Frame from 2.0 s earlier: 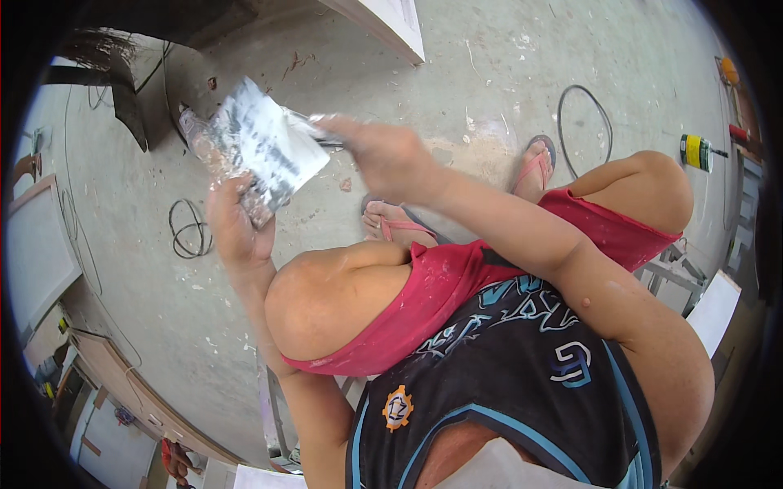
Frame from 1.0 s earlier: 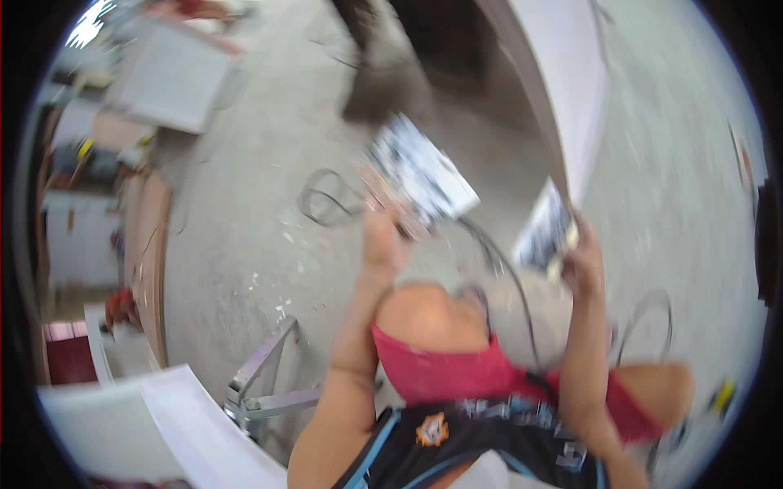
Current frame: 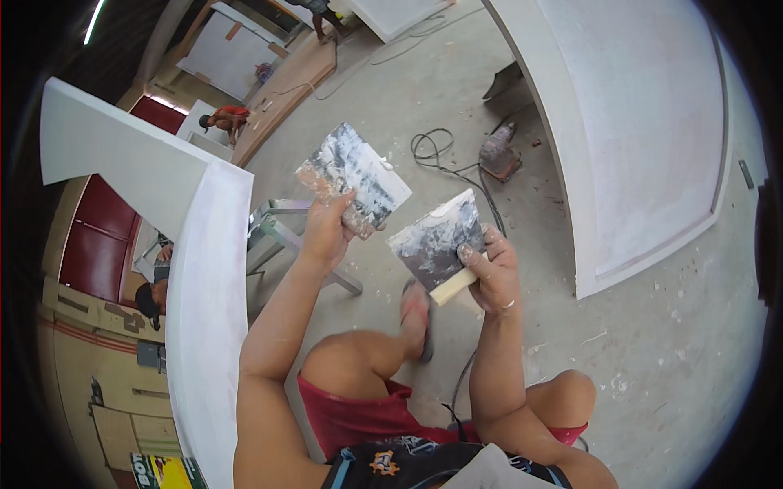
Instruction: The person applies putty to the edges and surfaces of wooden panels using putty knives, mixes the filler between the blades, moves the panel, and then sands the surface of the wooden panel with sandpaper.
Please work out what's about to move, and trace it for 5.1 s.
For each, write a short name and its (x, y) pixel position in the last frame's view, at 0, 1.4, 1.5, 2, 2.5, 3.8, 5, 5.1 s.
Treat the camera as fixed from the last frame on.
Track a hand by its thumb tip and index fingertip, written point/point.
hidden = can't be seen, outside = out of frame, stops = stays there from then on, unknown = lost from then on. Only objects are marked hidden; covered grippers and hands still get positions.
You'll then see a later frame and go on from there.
wide putty knife with crusted brown handle: (352, 180) (312, 213) (373, 277) (374, 211) (426, 198) (405, 231) (414, 252) (412, 254)
putty knife with pale yellow handle: (442, 247) (380, 220) (379, 206) (475, 244) (555, 230) (501, 227) (462, 281) (463, 283)
left hand: (351, 190)/(354, 174) (327, 244)/(341, 219) (354, 259)/(373, 241) (384, 250)/(400, 222) (439, 230)/(453, 208) (398, 251)/(409, 226) (413, 271)/(392, 233) (411, 270)/(401, 246)
right hand: (461, 250)/(466, 223) (370, 200)/(381, 186) (376, 186)/(388, 172) (487, 243)/(489, 219) (577, 237)/(572, 216) (493, 239)/(515, 209) (457, 288)/(461, 281) (457, 291)/(461, 285)

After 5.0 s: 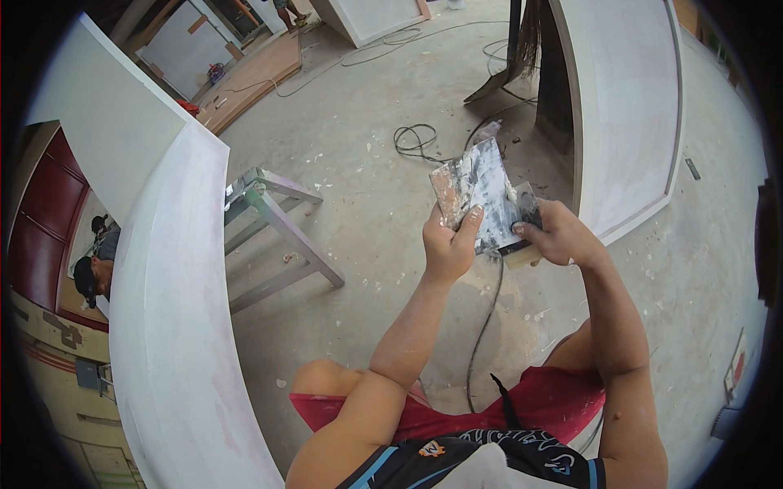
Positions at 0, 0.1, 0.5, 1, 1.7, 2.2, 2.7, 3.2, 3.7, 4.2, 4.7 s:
wide putty knife with crusted brown handle: (477, 196) (477, 196) (465, 176) (468, 190) (487, 187) (464, 157) (494, 168) (496, 176) (484, 181) (511, 207) (449, 160)
putty knife with pale yellow handle: (524, 220) (524, 223) (524, 184) (514, 221) (536, 204) (546, 206) (563, 185) (569, 161) (559, 188) (520, 270) (525, 212)
left hand: (477, 214)/(450, 179) (478, 212)/(464, 189) (478, 195)/(466, 179) (479, 210)/(471, 194) (494, 208)/(490, 194) (460, 170)/(464, 162) (485, 177)/(496, 165) (502, 192)/(489, 168) (495, 199)/(484, 180) (506, 220)/(504, 201) (445, 176)/(420, 145)
right hand: (521, 227)/(520, 223) (520, 230)/(519, 227) (520, 193)/(524, 176) (517, 222)/(521, 221) (531, 211)/(531, 197) (552, 203)/(549, 177) (552, 180)/(544, 167) (566, 177)/(564, 156) (539, 208)/(538, 182) (524, 259)/(519, 239) (544, 200)/(540, 192)

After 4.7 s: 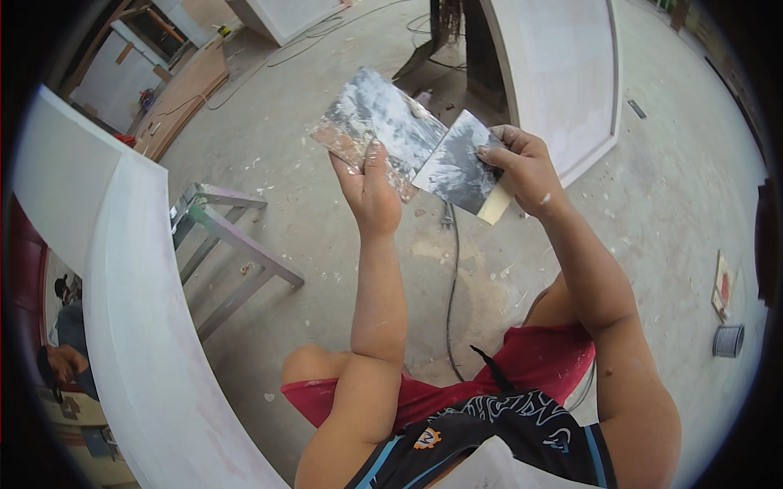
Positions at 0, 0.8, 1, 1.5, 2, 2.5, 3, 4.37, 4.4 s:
wide putty knife with crusted brown handle: (377, 131) (410, 152) (416, 162) (395, 153) (448, 188) (399, 149) (413, 152) (370, 163) (361, 164)
putty knife with pale yellow handle: (465, 169) (464, 173) (467, 163) (484, 138) (466, 155) (472, 126) (467, 127) (443, 140) (442, 151)
left hand: (374, 147)/(345, 122) (417, 171)/(413, 145) (419, 171)/(417, 146) (392, 153)/(395, 146) (437, 151)/(447, 157) (392, 147)/(382, 134) (417, 152)/(405, 139) (359, 153)/(360, 139) (351, 153)/(352, 140)
right hand: (482, 153)/(476, 146) (475, 151)/(468, 145) (477, 146)/(471, 142) (499, 124)/(489, 125) (483, 136)/(472, 137) (479, 133)/(478, 122) (469, 149)/(465, 128) (455, 118)/(455, 113) (448, 124)/(447, 119)

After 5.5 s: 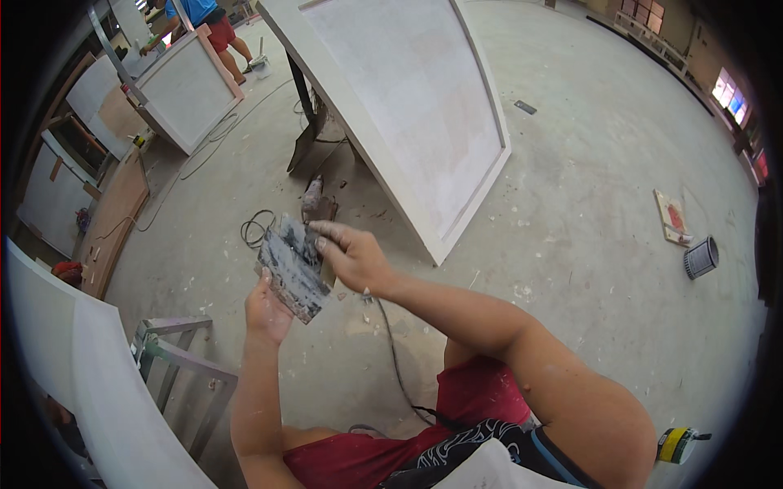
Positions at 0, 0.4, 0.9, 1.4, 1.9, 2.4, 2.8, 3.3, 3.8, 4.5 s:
wide putty knife with crusted brown handle: (291, 271) (310, 266) (328, 356) (259, 5) outside (398, 105) outside (537, 470) (596, 462) (762, 254)
white wooden panel with orange stripe on one side: (410, 108) (410, 108) (410, 108) (419, 94) (468, 107) (559, 191) (613, 132) (585, 109) (489, 148) (427, 131)
left hand: (266, 272)/(281, 260) (290, 263)/(302, 252) (291, 321)/(321, 323) outside outside (433, 72)/(430, 108) (432, 394)/(437, 434) (521, 369)/(508, 395) (547, 422)/(530, 427) (748, 251)/(744, 266)
right hand: (320, 246)/(318, 226) (337, 271)/(333, 252) (423, 380)/(415, 367) (522, 71)/(519, 84) outside (600, 38)/(610, 53) outside outside outside (446, 15)/(428, 21)

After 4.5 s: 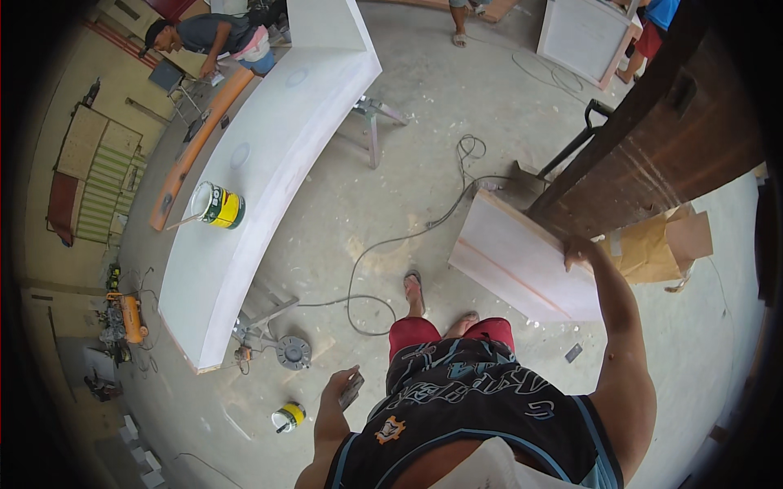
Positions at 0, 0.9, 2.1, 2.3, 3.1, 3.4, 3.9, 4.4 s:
wide putty knife with crusted brown handle: (351, 391) (336, 333) (462, 319) stops
white wooden panel with orange stripe on one side: (529, 259) (531, 247) (542, 208) stops
dark folded sandpaper: (573, 353) hidden (574, 353) (575, 353) (542, 334) (535, 309) (528, 281) (540, 273)
left hand: (357, 370)/(356, 377) (363, 319)/(356, 315) (467, 316)/(469, 309) (483, 306)/(491, 296) (504, 332)/(516, 327) (510, 298)/(520, 288) (511, 270)/(518, 264) (510, 273)/(517, 258)
right hand: (570, 270)/(569, 257) (571, 228)/(592, 212) (567, 355)/(576, 364) (567, 355)/(572, 359) (550, 340)/(554, 338) (544, 313)/(547, 310) (524, 285)/(536, 279) (535, 276)/(547, 272)

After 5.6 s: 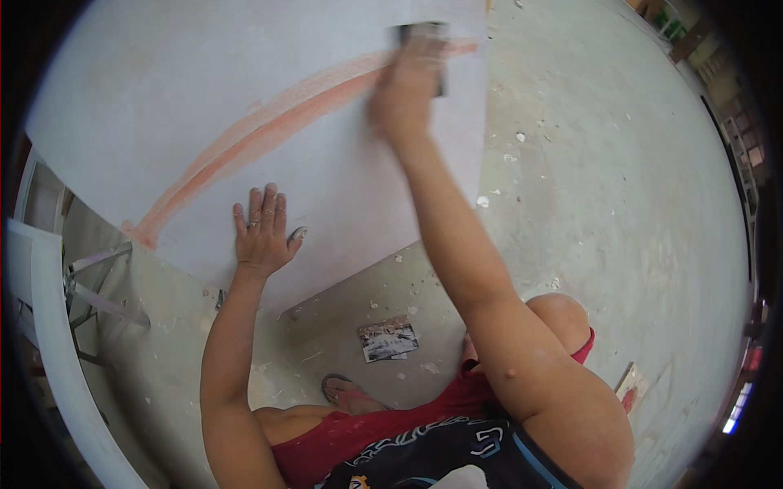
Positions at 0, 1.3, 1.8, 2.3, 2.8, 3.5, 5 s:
dark folded sandpaper: (421, 55) (467, 63) (474, 60) (477, 91) (470, 77) (449, 37) (473, 107)
left hand: (299, 230)/(277, 195) (298, 230)/(276, 197) (301, 230)/(281, 194) (302, 230)/(277, 197) (302, 230)/(281, 195) (303, 229)/(280, 194) (505, 146)/(462, 71)
right hand: (379, 77)/(400, 35) (431, 82)/(456, 42) (436, 82)/(456, 40) (442, 108)/(469, 74) (424, 92)/(444, 48) (429, 51)/(444, 17) (448, 99)/(431, 91)

